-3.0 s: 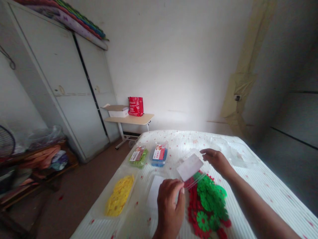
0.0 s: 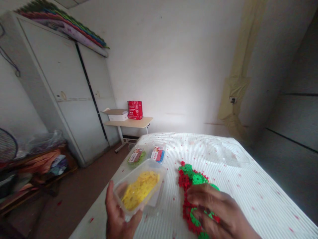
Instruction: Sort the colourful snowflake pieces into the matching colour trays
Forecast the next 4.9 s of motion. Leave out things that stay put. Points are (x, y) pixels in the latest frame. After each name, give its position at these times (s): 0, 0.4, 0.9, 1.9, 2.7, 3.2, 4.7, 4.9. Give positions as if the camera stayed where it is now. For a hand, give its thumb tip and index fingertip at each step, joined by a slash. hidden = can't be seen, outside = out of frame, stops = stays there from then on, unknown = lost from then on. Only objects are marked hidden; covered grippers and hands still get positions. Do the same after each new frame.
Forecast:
clear tray for yellow pieces: (140, 189) (177, 186) (189, 191) (190, 176) (150, 171) (129, 183) (135, 188) (141, 183)
plain clear lid: (140, 185) (177, 179) (188, 175) (201, 160) (206, 156) (206, 157) (152, 189) (152, 189)
yellow snowflake pieces: (141, 190) (177, 187) (188, 192) (198, 180) (189, 175) stops
left hand: (139, 200)/(111, 184) (178, 191)/(155, 169) (185, 202)/(168, 170) (179, 181)/(197, 166) (156, 183)/(136, 166) (134, 200)/(115, 194) (138, 204)/(118, 197) (145, 202)/(127, 193)
right hand: (200, 217)/(184, 209) (194, 192)/(187, 190) (205, 183)/(202, 186) (215, 168)/(215, 172) (217, 167)/(218, 170) (215, 168)/(216, 170) unknown

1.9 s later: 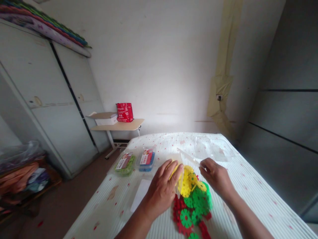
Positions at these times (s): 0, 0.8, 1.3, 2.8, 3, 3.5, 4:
clear tray for yellow pieces: (178, 178) (136, 178) (113, 194) (119, 198) (124, 192) (173, 142) (182, 142)
plain clear lid: (189, 159) (193, 156) (193, 156) (142, 195) stops
yellow snowflake pieces: (187, 181) (178, 176) stops
left hand: (168, 184)/(184, 167) (143, 189)/(121, 174) (120, 211)/(98, 207) (125, 214)/(102, 211) (132, 211)/(112, 205) (137, 195)/(126, 183) (135, 197)/(131, 187)

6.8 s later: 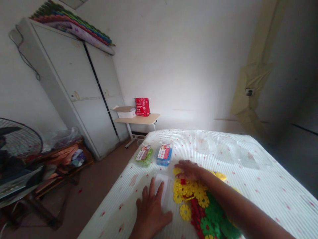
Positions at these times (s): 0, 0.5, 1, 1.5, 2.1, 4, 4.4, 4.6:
clear lid with white label: (160, 191) (155, 192) (141, 198) (139, 198) (134, 198) stops
plain clear lid: (160, 190) (155, 191) (141, 197) (139, 197) (134, 197) stops
yellow snowflake pieces: (193, 188) (196, 198) (194, 199) stops
pile of red and green snowflake pieces: (213, 216) (211, 227) (218, 226) (225, 223) stops
clear tray for blue pieces: (164, 156) (164, 156) (164, 156) (163, 156) (177, 179) hidden (198, 195) (196, 193)
clear labelled lid of blue pieces box: (164, 152) (164, 152) (164, 152) (163, 151) (180, 170) (203, 186) (210, 188) (210, 187)
blue snowflake pieces: (165, 157) (165, 157) (165, 157) (162, 159) (175, 179) hidden (196, 195) (194, 193)
left hand: (167, 215)/(163, 183) (155, 220)/(157, 186) (137, 226)/(143, 193) (141, 227)/(140, 191) (167, 169)/(178, 168) unknown
right hand: (178, 177)/(176, 167) (183, 209)/(179, 192) unknown

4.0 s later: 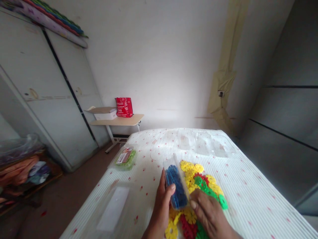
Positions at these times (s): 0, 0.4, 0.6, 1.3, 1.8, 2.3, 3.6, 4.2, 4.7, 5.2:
clear tray for blue pieces: hidden (178, 188) (176, 186) (180, 184) (168, 161) (163, 150) (171, 138) (172, 139) (172, 142) (172, 142)
clear labelled lid of blue pieces box: (181, 178) (186, 179) (187, 178) (204, 172) (201, 165) (201, 165) (206, 164) (204, 166) (201, 166) (156, 180)
blue snowflake pieces: hidden (178, 188) (176, 187) (201, 203) (195, 192) stops
right hand: (193, 204)/(191, 210) (198, 192)/(199, 203) (200, 187)/(202, 199) (223, 171)/(223, 182) (220, 175)/(218, 179) (220, 174)/(218, 180) (225, 176)/(223, 179) (223, 175)/(221, 179) (222, 175)/(218, 178) (170, 201)/(173, 204)

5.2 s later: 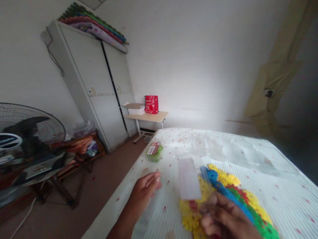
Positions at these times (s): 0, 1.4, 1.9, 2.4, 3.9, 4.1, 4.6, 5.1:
clear labelled lid of blue pieces box: (189, 179) (148, 191) stops
clear tray for lime pieces: (155, 152) (155, 152) (156, 151) (172, 162) hidden (213, 185) (217, 184) (212, 184)
clear labelled lid of lime pieces box: (154, 148) (154, 148) (156, 147) (171, 158) (223, 193) (260, 172) (253, 175) (244, 177)
lime green gear pieces: (156, 153) (156, 153) (158, 151) (172, 164) hidden (202, 183) (213, 189) (211, 195)
left hand: (158, 177)/(160, 173) (149, 160)/(140, 148) (162, 157)/(154, 147) (168, 171)/(170, 156) unknown

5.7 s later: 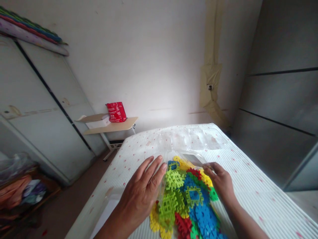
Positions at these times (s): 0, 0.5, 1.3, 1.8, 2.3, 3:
clear tray for lime pieces: (157, 183) (134, 165) (145, 146) (148, 146) stops
left hand: (149, 183)/(165, 166) (142, 169)/(143, 151) (147, 155)/(142, 152) (150, 153)/(146, 151) (152, 153)/(147, 151) (147, 155)/(141, 147)

